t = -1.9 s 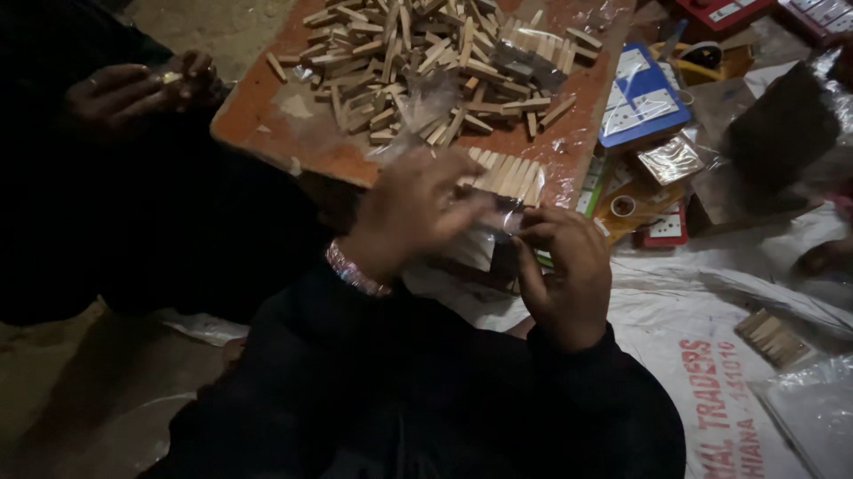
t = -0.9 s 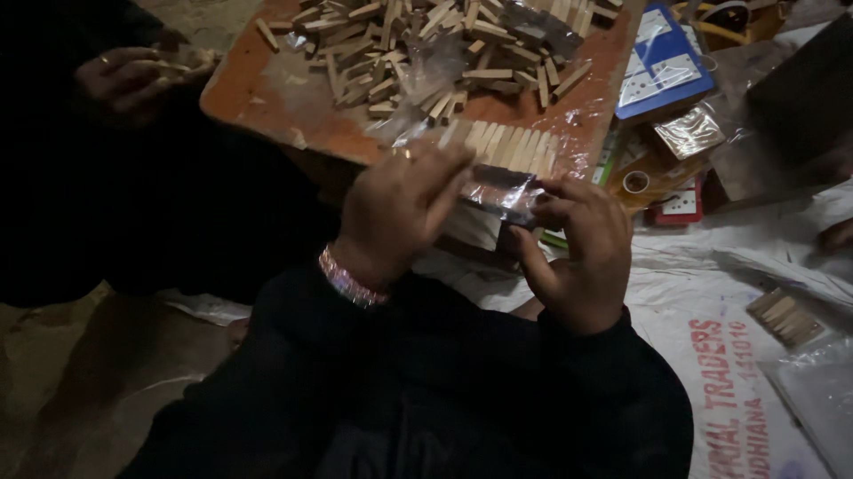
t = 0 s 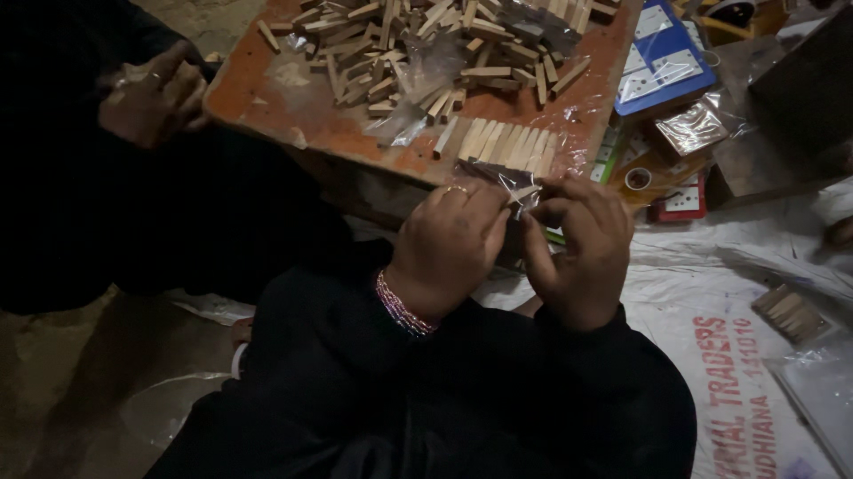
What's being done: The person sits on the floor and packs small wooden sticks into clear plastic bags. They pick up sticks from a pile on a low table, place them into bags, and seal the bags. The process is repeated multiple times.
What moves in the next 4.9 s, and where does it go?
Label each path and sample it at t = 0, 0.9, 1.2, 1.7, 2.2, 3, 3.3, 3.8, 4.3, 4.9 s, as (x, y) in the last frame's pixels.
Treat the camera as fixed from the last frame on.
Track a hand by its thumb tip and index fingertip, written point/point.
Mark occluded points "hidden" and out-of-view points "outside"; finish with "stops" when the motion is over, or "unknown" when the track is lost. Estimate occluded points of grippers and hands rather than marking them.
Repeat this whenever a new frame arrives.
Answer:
clear plastic bag of wooden sticks: (507, 157) (513, 161) (513, 163) (519, 152) (523, 152) (501, 162) (503, 161) (482, 210) (424, 353) (306, 403)
left hand: (505, 215)/(501, 197) (512, 214)/(508, 206) (505, 233)/(517, 208) (519, 217)/(523, 187) (534, 202)/(531, 185) (492, 226)/(469, 185) (483, 221)/(468, 180) (452, 231)/(456, 215) (378, 347)/(384, 333) (266, 401)/(278, 395)
right hand: (528, 220)/(538, 218) (525, 229)/(532, 223) (524, 227)/(536, 223) (526, 229)/(536, 223) (528, 232)/(537, 224) (528, 231)/(544, 191) (525, 210)/(529, 202) (523, 238)/(527, 238) (435, 372)/(446, 318) (333, 411)/(323, 389)

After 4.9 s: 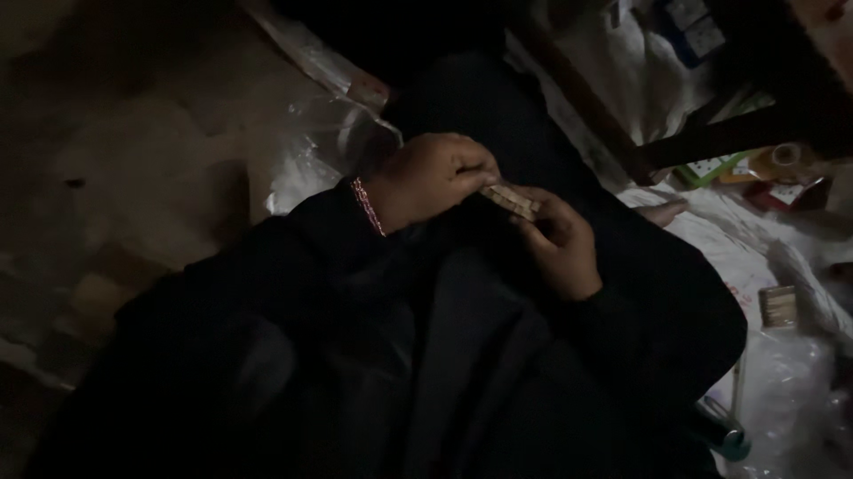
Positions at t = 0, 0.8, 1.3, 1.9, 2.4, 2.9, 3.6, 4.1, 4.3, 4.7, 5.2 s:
clear plastic bag of wooden sticks: (510, 200) (488, 202) (476, 202) (474, 200) (479, 215) (492, 211) (489, 222) (479, 224) stops
left hand: (494, 178)/(495, 178) (466, 189)/(469, 184) (459, 188)/(458, 186) (458, 194)/(451, 186) (456, 203)/(465, 203) (466, 220)/(478, 166) (459, 215)/(460, 172) (456, 219)/(453, 168) (455, 225)/(450, 167) (459, 230)/(450, 163) (464, 236)/(453, 159)
right hand: (516, 218)/(516, 195) (519, 205)/(502, 193) (498, 205)/(488, 199) (487, 212)/(481, 199) (521, 226)/(501, 212) (507, 242)/(560, 178) (504, 246)/(532, 192) (499, 249)/(522, 195) (497, 251)/(519, 195) stops

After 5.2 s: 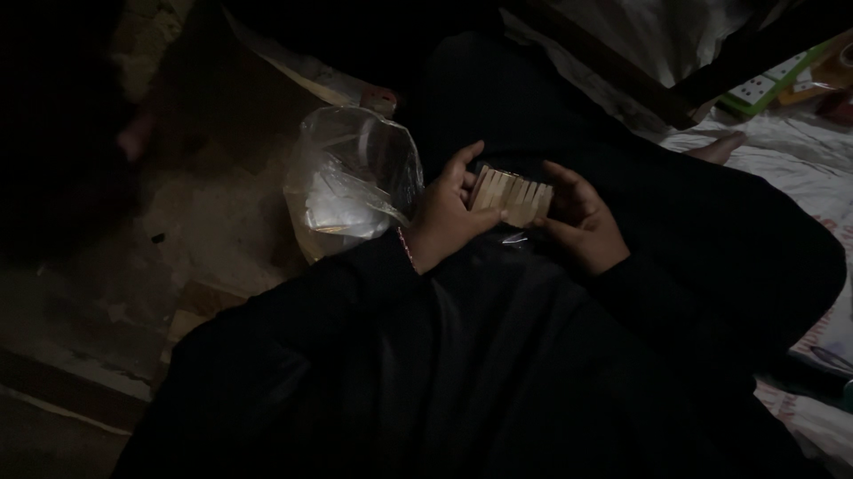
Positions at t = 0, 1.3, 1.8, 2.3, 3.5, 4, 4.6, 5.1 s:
clear plastic bag of wooden sticks: (510, 201) (511, 198) (529, 185) (618, 135) outside outside outside outside
left hand: (503, 212)/(478, 141) (525, 223)/(484, 131) (519, 192)/(501, 113) (599, 125)/(604, 82) outside outside outside outside
right hand: (536, 220)/(547, 163) (530, 223)/(544, 166) (557, 199)/(573, 146) (652, 148)/(682, 96) outside outside outside outside

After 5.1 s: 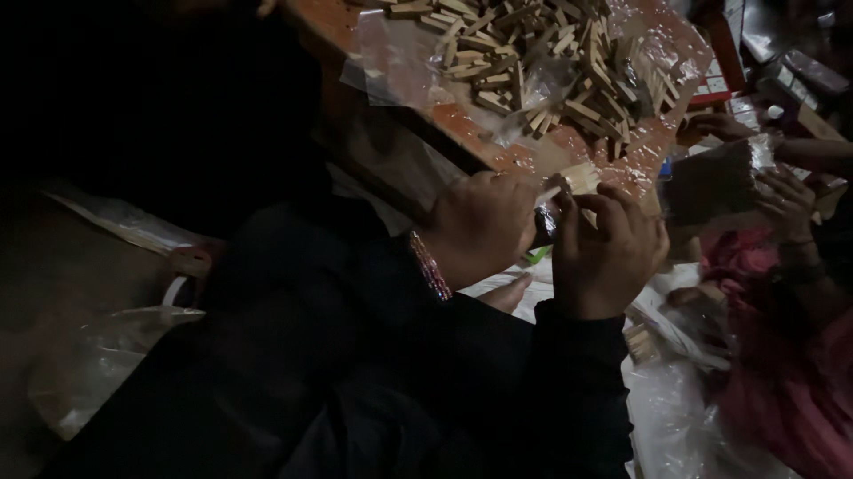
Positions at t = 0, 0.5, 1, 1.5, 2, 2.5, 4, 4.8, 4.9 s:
clear plastic bag of wooden sticks: (570, 189) (572, 179) (569, 182) (571, 171) (566, 176) stops
small wooden stick: (548, 194) (549, 176) (547, 183) (549, 180) (551, 182) (550, 187) (547, 198) stops
left hand: (530, 215)/(526, 193) (536, 198)/(520, 187) (530, 199)/(518, 199) (539, 204)/(523, 196) (532, 217)/(521, 210) (539, 221)/(532, 201) (540, 230)/(527, 201) (531, 253)/(521, 257) (527, 252)/(517, 239)
right hand: (568, 201)/(582, 201) (562, 204)/(569, 202) (562, 208)/(572, 199) (550, 198)/(562, 188) (558, 207)/(568, 189) (555, 211)/(565, 191) (564, 198)/(573, 190) stops

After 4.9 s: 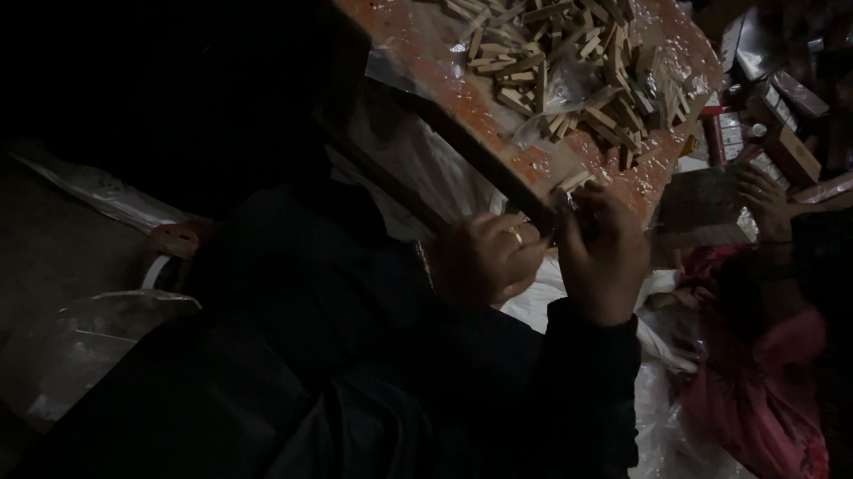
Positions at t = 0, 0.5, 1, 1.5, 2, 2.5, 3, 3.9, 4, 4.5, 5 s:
small wooden stick: (551, 206) (550, 206) (555, 195) (554, 187) (554, 188) (556, 194) (556, 190) (562, 183) (562, 183) (560, 187) (556, 190)
left hand: (532, 259)/(525, 246) (539, 227)/(529, 227) (548, 221)/(538, 200) (549, 216)/(540, 197) (545, 223)/(549, 198) (537, 227)/(541, 214) (538, 222)/(534, 220) (534, 236)/(536, 224) (534, 243)/(534, 228) (532, 244)/(535, 230) (532, 236)/(536, 214)
right hand: (568, 212)/(581, 199) (563, 218)/(573, 212) (561, 218)/(570, 215) (567, 211)/(576, 184) (562, 204)/(576, 189) (569, 207)/(582, 189) (564, 209)/(571, 198) stops

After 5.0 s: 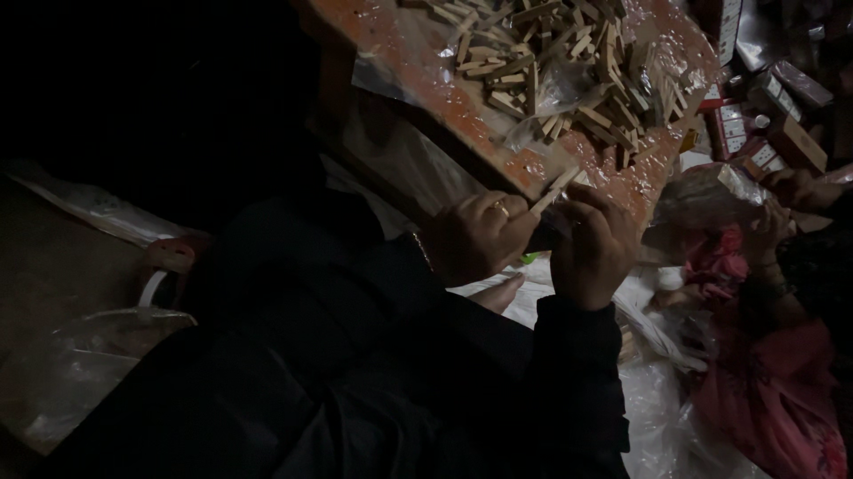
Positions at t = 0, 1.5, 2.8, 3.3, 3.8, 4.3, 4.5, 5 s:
clear plastic bag of wooden sticks: (565, 189) (562, 188) (564, 188) (566, 188) (569, 189) (573, 207) (573, 208) (566, 209)
small wooden stick: (552, 194) (549, 198) (549, 199) (551, 199) (538, 195) (554, 241) (571, 252) (566, 237)
left hand: (530, 242)/(532, 219) (533, 226)/(527, 216) (532, 239)/(534, 217) (532, 247)/(538, 217) (521, 226)/(521, 210) (533, 277)/(537, 248) (549, 278)/(554, 259) (544, 265)/(538, 246)
right hand: (555, 212)/(565, 206) (561, 209)/(570, 193) (565, 205)/(587, 185) (569, 211)/(578, 202) (567, 223)/(587, 206) (576, 252)/(600, 254) (577, 259)/(585, 265) (571, 262)/(582, 267)

